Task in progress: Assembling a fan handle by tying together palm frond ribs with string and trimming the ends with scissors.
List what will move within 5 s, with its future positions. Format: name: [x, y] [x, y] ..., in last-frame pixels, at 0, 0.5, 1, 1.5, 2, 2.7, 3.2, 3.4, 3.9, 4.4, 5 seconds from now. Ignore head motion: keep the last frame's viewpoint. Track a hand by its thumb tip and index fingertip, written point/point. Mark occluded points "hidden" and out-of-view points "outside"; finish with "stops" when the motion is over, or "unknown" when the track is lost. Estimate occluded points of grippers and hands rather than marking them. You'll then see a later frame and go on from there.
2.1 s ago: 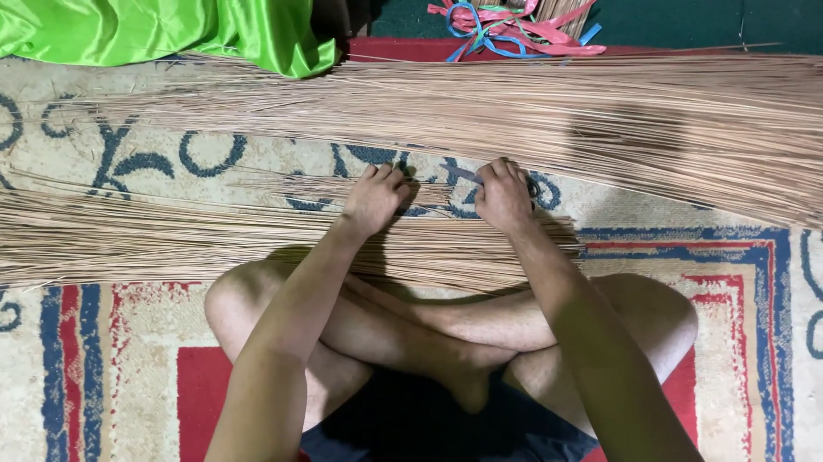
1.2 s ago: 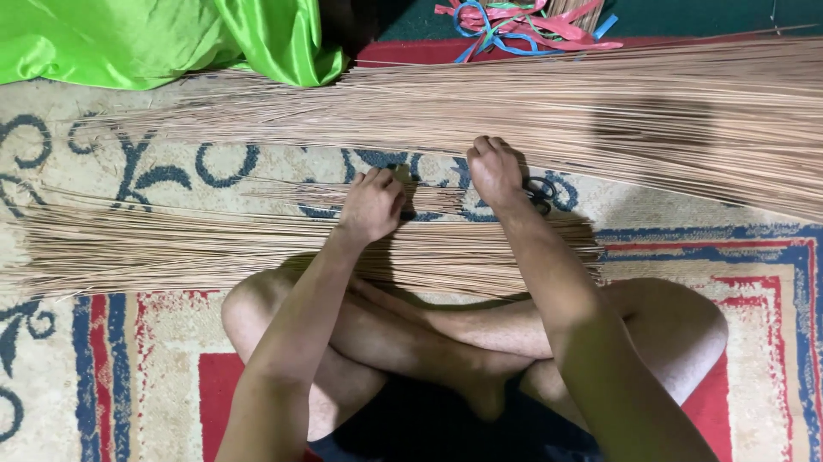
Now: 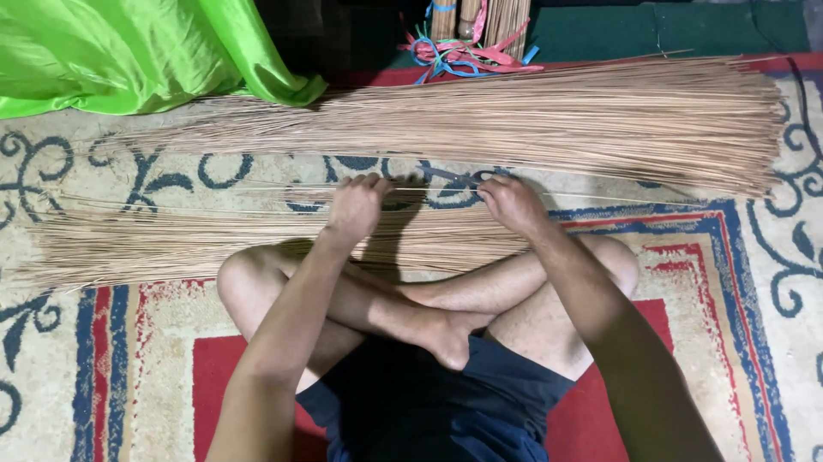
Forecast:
long thin palm rib: [444, 189] [383, 200] [341, 196] [306, 197] [317, 197] [321, 199] [321, 198] [319, 201] [314, 216] stops
left hand: [384, 189]/[381, 192] [418, 205]/[422, 204] [357, 197]/[353, 196] [417, 195]/[414, 195] [412, 200]/[416, 199] [413, 210]/[417, 209] [410, 201]/[411, 201] [407, 196]/[409, 195] [399, 202]/[402, 207] [403, 205]/[404, 213] [404, 202]/[408, 207]
right hand: [484, 194]/[482, 192] [443, 208]/[442, 205] [502, 200]/[498, 199] [500, 202]/[496, 203] [538, 207]/[530, 202] [541, 206]/[537, 204] [548, 206]/[542, 196] [553, 185]/[552, 172] [543, 174]/[558, 158] [546, 174]/[566, 162] [552, 171]/[566, 163]

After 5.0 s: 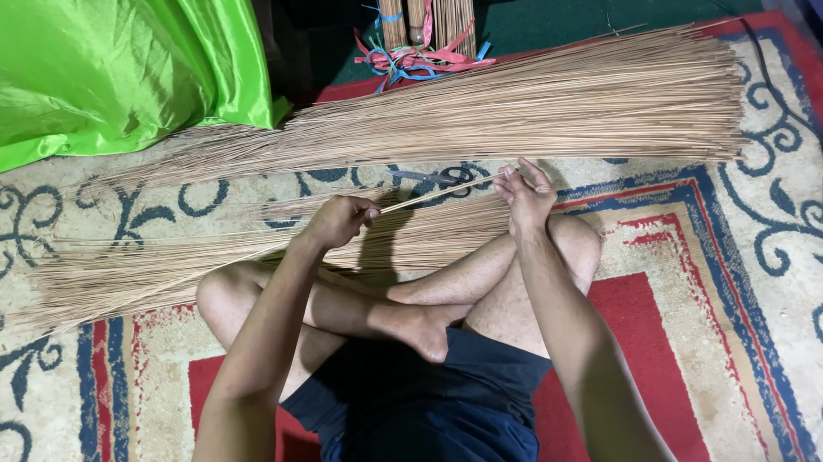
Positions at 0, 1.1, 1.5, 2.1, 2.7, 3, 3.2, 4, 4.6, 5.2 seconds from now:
long thin palm rib: [289, 240] [291, 230] [293, 230] [298, 227] [306, 233] [312, 227] [331, 223] [404, 215] [427, 210] [499, 202]
trimmed thin palm rib: [315, 232] [316, 222] [318, 223] [332, 217] [348, 227] [357, 222] [382, 217] [456, 210] [478, 204] [551, 199]
left hand: [372, 214]/[377, 219] [369, 206]/[375, 214] [371, 208]/[374, 215] [376, 207]/[378, 213] [397, 228]/[396, 228] [373, 224]/[378, 224] [369, 229]/[374, 228] [377, 226]/[382, 225] [361, 228]/[365, 225] [370, 228]/[370, 224]
right hand: [511, 168]/[524, 159] [510, 172]/[522, 163] [506, 172]/[525, 162] [514, 168]/[542, 154] [421, 226]/[419, 225] [449, 219]/[447, 219] [460, 217]/[460, 219] [440, 220]/[441, 219] [469, 208]/[467, 207] [469, 209]/[464, 209]

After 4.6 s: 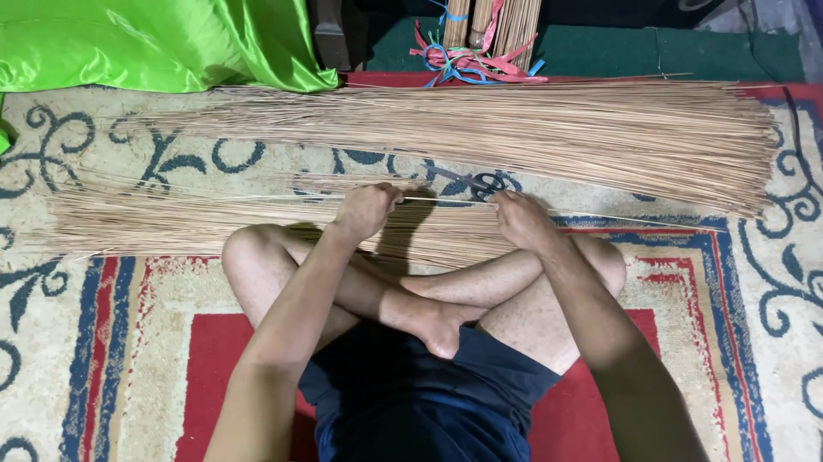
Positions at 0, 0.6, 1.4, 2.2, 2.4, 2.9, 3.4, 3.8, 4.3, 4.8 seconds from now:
black-handled scissors: [468, 181] [468, 181] [468, 181] [468, 181] [468, 181] [467, 176] [474, 180] [466, 166] [415, 151] [406, 159]
long thin palm rib: [457, 201] [529, 209] [554, 224] [523, 226] [524, 232] [531, 229] [494, 222] [476, 216] [466, 210] [451, 210]
trimmed thin palm rib: [508, 207] [581, 216] [606, 234] [598, 247] [598, 251] [592, 240] [536, 232] [526, 228] [513, 221] [490, 224]
left hand: [389, 205]/[393, 203] [396, 207]/[397, 203] [397, 212]/[403, 211] [402, 213]/[379, 199] [409, 199]/[407, 185] [392, 201]/[397, 188] [392, 198]/[393, 185] [394, 198]/[384, 194] [394, 197]/[384, 202] [397, 194]/[387, 196]
right hand: [497, 208]/[494, 207] [497, 210]/[493, 208] [479, 214]/[476, 216] [435, 209]/[431, 211] [434, 208]/[431, 215] [480, 183]/[483, 183] [495, 202]/[505, 198] [477, 195]/[486, 176] [433, 172]/[454, 155] [421, 162]/[442, 154]

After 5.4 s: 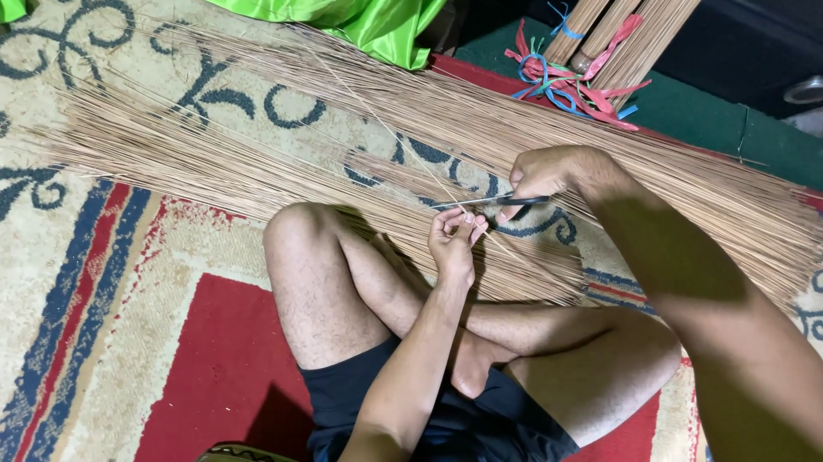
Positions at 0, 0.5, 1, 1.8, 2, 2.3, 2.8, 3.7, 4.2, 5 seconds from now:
black-handled scissors: [496, 200] [494, 200] [493, 200] [493, 202] [492, 202] [490, 202] [489, 203] [513, 190] [532, 224] [547, 240]
long thin palm rib: [504, 249] [503, 251] [505, 253] [507, 254] [507, 255] [506, 255] [504, 255] [576, 301] [620, 332] [615, 315]
trimmed thin palm rib: [550, 284] [546, 288] [548, 289] [550, 291] [550, 292] [549, 292] [547, 291] [576, 305] [620, 335] [614, 317]
left hand: [467, 217]/[458, 211] [469, 216]/[460, 211] [471, 217]/[461, 209] [472, 218]/[463, 210] [471, 219]/[462, 211] [471, 219]/[461, 211] [470, 220]/[460, 212] [459, 227]/[450, 220] [448, 234]/[444, 225] [394, 182]/[391, 178]
right hand: [513, 209]/[533, 206] [512, 207]/[536, 202] [507, 215]/[534, 203] [509, 211]/[534, 205] [513, 206]/[534, 207] [508, 209]/[531, 206] [508, 212]/[530, 206] [527, 207]/[543, 204] [553, 242]/[555, 227] [539, 273]/[528, 271]

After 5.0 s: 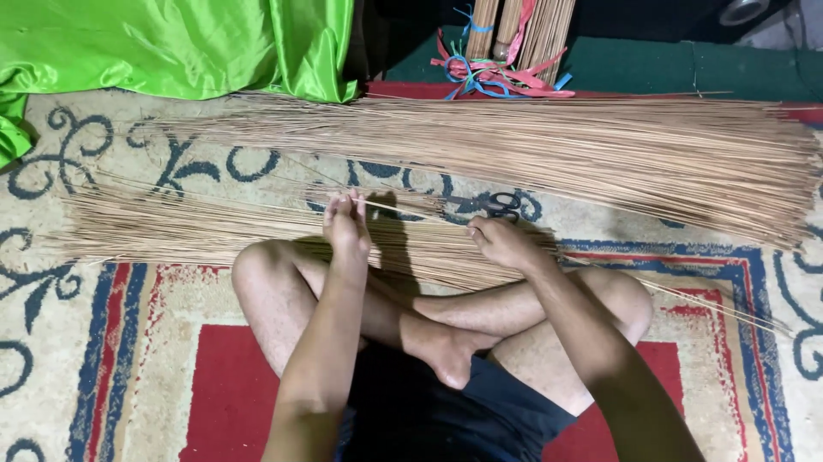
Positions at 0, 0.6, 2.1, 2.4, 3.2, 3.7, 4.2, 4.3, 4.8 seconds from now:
long thin palm rib: [566, 255] [568, 245] [409, 230] hidden hidden hidden hidden hidden hidden
trimmed thin palm rib: [566, 258] [568, 247] [408, 232] hidden hidden hidden hidden hidden hidden
left hand: [339, 197]/[336, 194] [421, 237]/[418, 226] [385, 237]/[396, 230] [363, 239]/[370, 232] [355, 235]/[355, 228] [372, 237]/[374, 222] [421, 267]/[416, 229] stops
right hand: [473, 235]/[470, 238] [449, 236]/[444, 232] [450, 239]/[446, 232] [465, 247]/[460, 237] [463, 244]/[459, 238] [462, 243]/[460, 238] [561, 208]/[562, 233] [550, 208]/[552, 234] [536, 209]/[549, 230]

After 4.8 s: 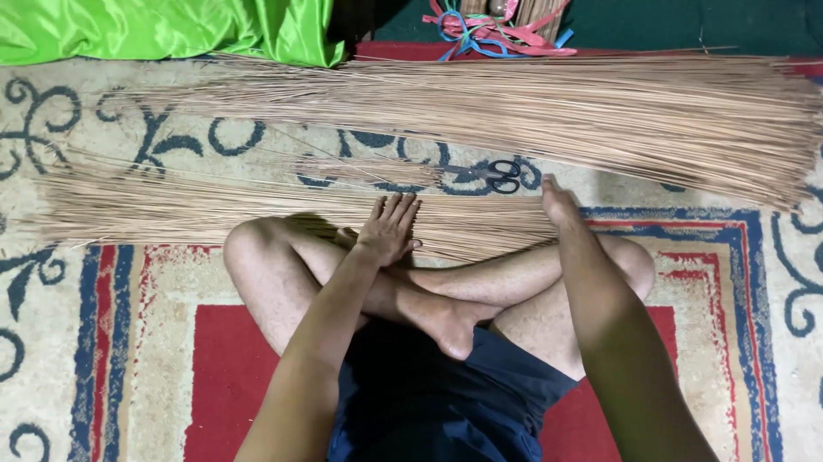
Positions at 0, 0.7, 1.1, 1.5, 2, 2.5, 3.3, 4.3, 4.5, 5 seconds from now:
long thin palm rib: hidden hidden hidden hidden hidden hidden hidden [484, 183] [460, 197] [442, 205]
left hand: [421, 244]/[415, 203] [382, 212]/[368, 194] [377, 225]/[368, 196] [376, 221]/[365, 206] [384, 217]/[368, 206] [389, 216]/[368, 201] [390, 218]/[374, 201] [411, 198]/[419, 185] [409, 197]/[408, 197] [428, 217]/[430, 210]
right hand: [545, 177]/[557, 198] [418, 204]/[416, 196] [401, 206]/[394, 199] [423, 170]/[424, 165] [364, 181]/[369, 173] [369, 182]/[371, 178] [439, 153]/[443, 152] [432, 191]/[430, 185] [464, 204]/[460, 199] [462, 217]/[462, 212]

